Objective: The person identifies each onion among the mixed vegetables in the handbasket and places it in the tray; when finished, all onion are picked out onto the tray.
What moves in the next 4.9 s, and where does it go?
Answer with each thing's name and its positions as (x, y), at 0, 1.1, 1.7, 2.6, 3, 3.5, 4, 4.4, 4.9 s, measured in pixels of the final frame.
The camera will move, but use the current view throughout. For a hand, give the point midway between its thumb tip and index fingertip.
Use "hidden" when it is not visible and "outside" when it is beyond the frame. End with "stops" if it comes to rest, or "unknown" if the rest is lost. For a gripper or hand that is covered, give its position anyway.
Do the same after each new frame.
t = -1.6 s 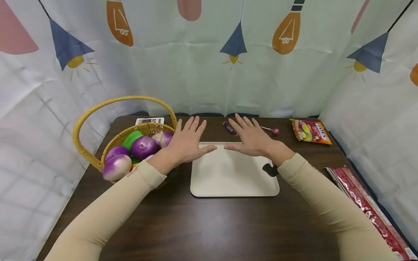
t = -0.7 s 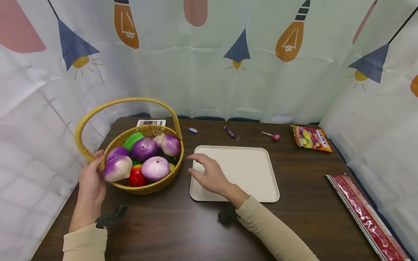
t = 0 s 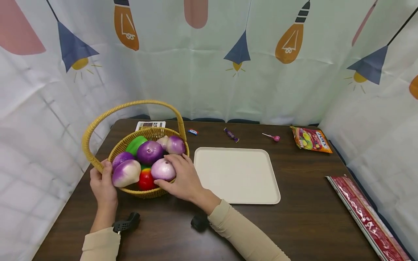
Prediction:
purple onion with pale underside: (163, 170) (214, 153) (215, 153) (208, 155) stops
white onion with purple patches: (126, 173) (126, 173) (126, 173) (126, 173) (126, 173) (126, 171) (177, 158) (227, 148) (241, 155)
right hand: (151, 171) (203, 154) (207, 153) (200, 149) (139, 167) (116, 173) (169, 161) (218, 148) (235, 154)

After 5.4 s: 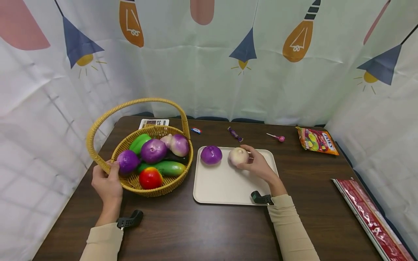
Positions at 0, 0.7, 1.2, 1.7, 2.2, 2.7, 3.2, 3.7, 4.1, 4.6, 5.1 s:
cream and purple onion: (180, 145) (180, 145) (178, 145) (172, 152) (176, 151) (226, 150) (259, 145) (267, 157) (265, 158) stops
right hand: (234, 156) (198, 146) (167, 145) (161, 151) (165, 150) (216, 149) (253, 144) (261, 155) (260, 152) (211, 149) (150, 157)

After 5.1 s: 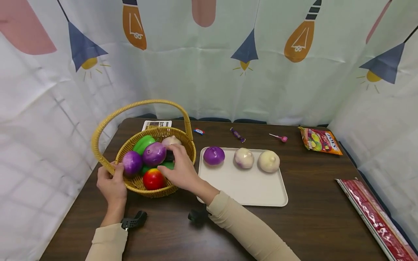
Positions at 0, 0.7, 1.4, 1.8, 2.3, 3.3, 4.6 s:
purple onion with white pointed top: (154, 154) (154, 153) (183, 153) (211, 162) (223, 177) (212, 180) (213, 182)
right hand: (153, 158) (145, 153) (173, 154) (202, 165) (213, 181) (205, 183) (124, 162)

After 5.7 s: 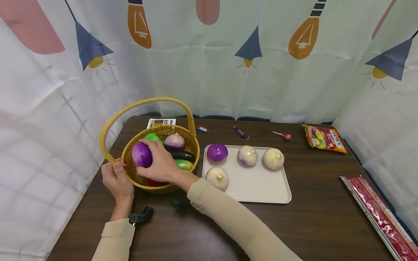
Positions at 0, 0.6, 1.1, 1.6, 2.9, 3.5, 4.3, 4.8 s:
deep purple onion: (142, 154) (219, 155) (255, 173) (257, 175) (251, 179) stops
right hand: (130, 155) (211, 157) (247, 175) (249, 176) (231, 163) (163, 149) (161, 137) (154, 142)

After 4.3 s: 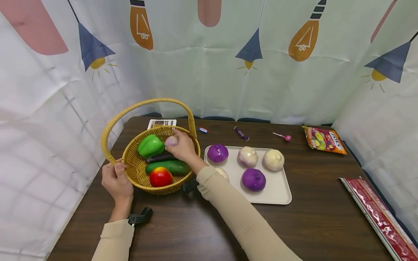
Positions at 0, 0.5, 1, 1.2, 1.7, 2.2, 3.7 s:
pale lilac onion: (172, 142) (168, 145) (174, 147) (192, 152) (245, 163) (275, 165) (276, 181)
right hand: (162, 137) (155, 143) (163, 144) (182, 151) (237, 163) (270, 163) (270, 183)

